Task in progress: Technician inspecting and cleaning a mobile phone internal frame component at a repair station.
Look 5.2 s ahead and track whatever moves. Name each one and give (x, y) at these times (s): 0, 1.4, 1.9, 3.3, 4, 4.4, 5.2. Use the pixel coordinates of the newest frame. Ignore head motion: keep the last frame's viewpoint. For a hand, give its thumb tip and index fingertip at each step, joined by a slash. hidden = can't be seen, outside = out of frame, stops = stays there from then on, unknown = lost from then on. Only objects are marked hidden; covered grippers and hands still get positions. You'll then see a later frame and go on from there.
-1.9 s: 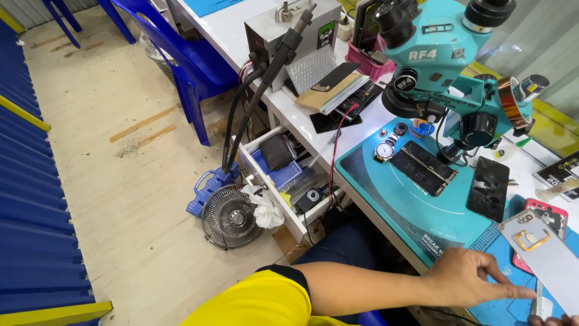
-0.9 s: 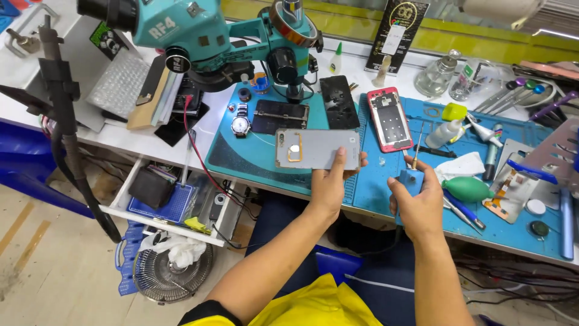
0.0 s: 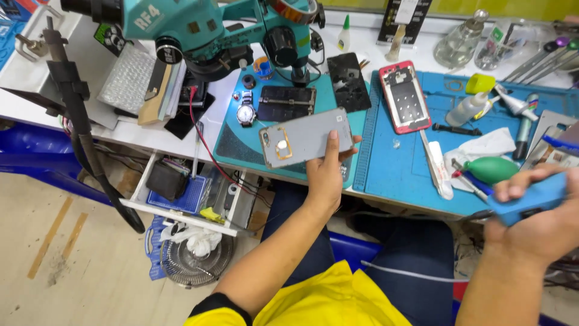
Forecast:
gray phone back cover: (306, 139) (320, 144) (319, 138) (319, 125) (325, 129) (326, 129) (316, 155)
blue rotary glue-remover tool: (529, 200) (383, 194) (387, 190) (392, 190) (394, 190) (396, 190) (373, 189)
left hand: (334, 136)/(334, 122) (350, 143)/(353, 138) (349, 142)/(355, 139) (350, 145)/(354, 150) (355, 149)/(357, 153) (354, 150)/(356, 152) (342, 146)/(336, 121)
right hand: (560, 176)/(561, 159) (370, 193)/(387, 160) (374, 191)/(391, 156) (381, 193)/(395, 156) (384, 190)/(394, 155) (386, 190)/(395, 155) (361, 188)/(381, 153)

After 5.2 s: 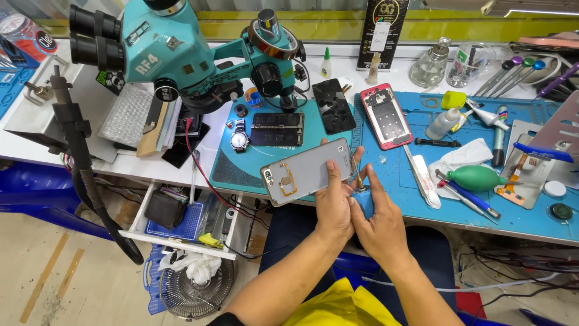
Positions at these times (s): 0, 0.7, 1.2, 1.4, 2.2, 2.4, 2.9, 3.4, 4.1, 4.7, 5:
gray phone back cover: (307, 172) (305, 174) (306, 175) (306, 175) (304, 172) (294, 169) (295, 167) (351, 174) (356, 214) (347, 193) (340, 184)
blue rotary glue-remover tool: (364, 201) (362, 203) (362, 203) (363, 203) (367, 206) (363, 212) (360, 208) (403, 198) (414, 196) (381, 201) (385, 204)
left hand: (330, 162)/(324, 140) (327, 163)/(317, 141) (330, 165)/(323, 141) (330, 165)/(324, 141) (323, 164)/(319, 140) (311, 161)/(308, 135) (312, 159)/(309, 133) (370, 179)/(380, 167) (352, 191)/(375, 185) (333, 154)/(362, 159) (310, 148)/(349, 153)
right hand: (352, 201)/(368, 167) (350, 202)/(365, 167) (350, 203)/(367, 168) (350, 203)/(367, 168) (354, 205)/(372, 170) (350, 212)/(367, 175) (347, 209)/(363, 172) (390, 180)/(408, 166) (393, 190)/(405, 167) (360, 205)/(378, 172) (365, 205)/(387, 172)

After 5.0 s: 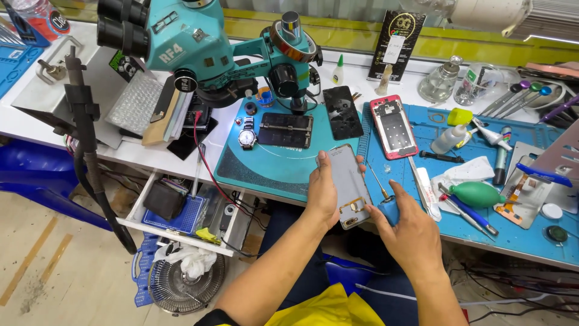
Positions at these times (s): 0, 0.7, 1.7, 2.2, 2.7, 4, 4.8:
gray phone back cover: (347, 187) (351, 186) (348, 184) (352, 201) (353, 200) stops
blue rotary glue-remover tool: (390, 210) (376, 205) (384, 205) (380, 216) (378, 215) (377, 213) (375, 211)
left hand: (322, 149)/(359, 158) (347, 158)/(365, 178) (341, 155)/(342, 187) (352, 163)/(350, 196) (348, 168)/(344, 199) stops
right hand: (370, 209)/(393, 179) (353, 201)/(379, 175) (360, 204)/(385, 175) (360, 212)/(385, 188) (359, 211)/(383, 189) (361, 207)/(388, 187) (356, 207)/(383, 185)

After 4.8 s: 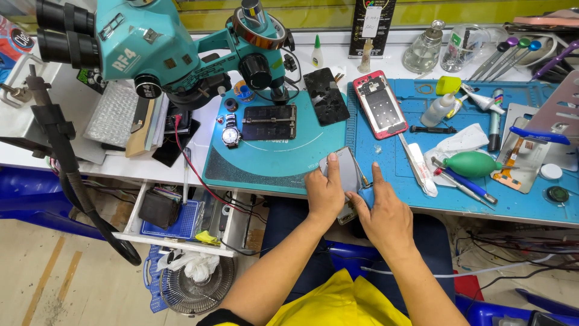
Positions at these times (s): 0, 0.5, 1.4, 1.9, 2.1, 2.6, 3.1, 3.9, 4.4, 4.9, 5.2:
gray phone back cover: (344, 184) (343, 183) (343, 184) (355, 206) (377, 194) (352, 176) (318, 158) stops
blue rotary glue-remover tool: (367, 197) (367, 197) (367, 197) (400, 190) (427, 188) (401, 193) (381, 196) (377, 190) stops
left hand: (332, 156)/(337, 184) (332, 156)/(338, 180) (326, 155)/(336, 178) (363, 168)/(363, 186) (320, 131)/(318, 108) (378, 170)/(390, 182) (333, 145)/(330, 146) (327, 153)/(328, 152) (330, 153)/(329, 155) stops
right hand: (347, 195)/(374, 168) (349, 194)/(376, 167) (350, 191)/(374, 170) (376, 188)/(385, 163) (406, 176)/(417, 154) (386, 171)/(400, 159) (367, 192)/(382, 168) (363, 188)/(382, 165) (359, 189)/(375, 162) stops

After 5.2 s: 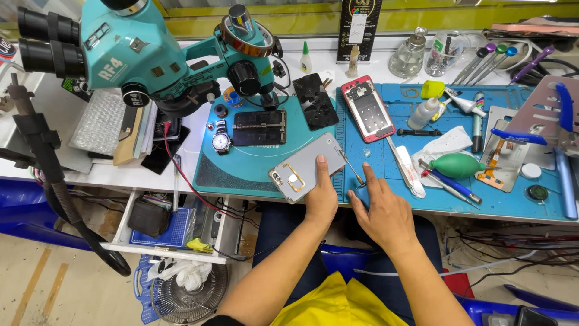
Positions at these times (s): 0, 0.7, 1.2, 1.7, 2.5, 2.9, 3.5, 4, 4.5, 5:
left hand: (321, 159)/(322, 162) (319, 158)/(322, 161) (327, 159)/(324, 160) (312, 150)/(319, 152) (310, 149)/(319, 152) (314, 152)/(319, 156) (314, 154)/(320, 158) (311, 150)/(319, 153) (313, 150)/(320, 153) (319, 158)/(321, 158)

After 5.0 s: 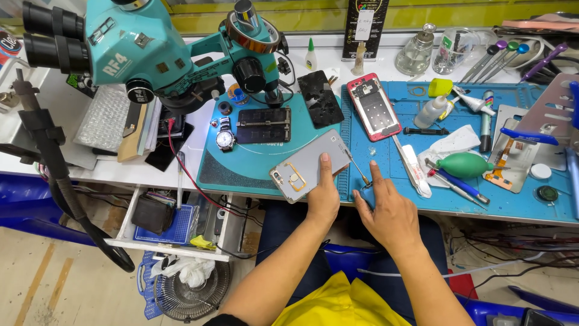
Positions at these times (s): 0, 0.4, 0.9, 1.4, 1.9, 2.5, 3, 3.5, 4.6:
left hand: (323, 156)/(325, 156) (336, 159)/(330, 158) (327, 156)/(332, 159) (327, 157)/(334, 160) (335, 158)/(330, 158) (318, 151)/(327, 153) (318, 152)/(324, 156) (318, 150)/(326, 155) (336, 161)/(329, 160)

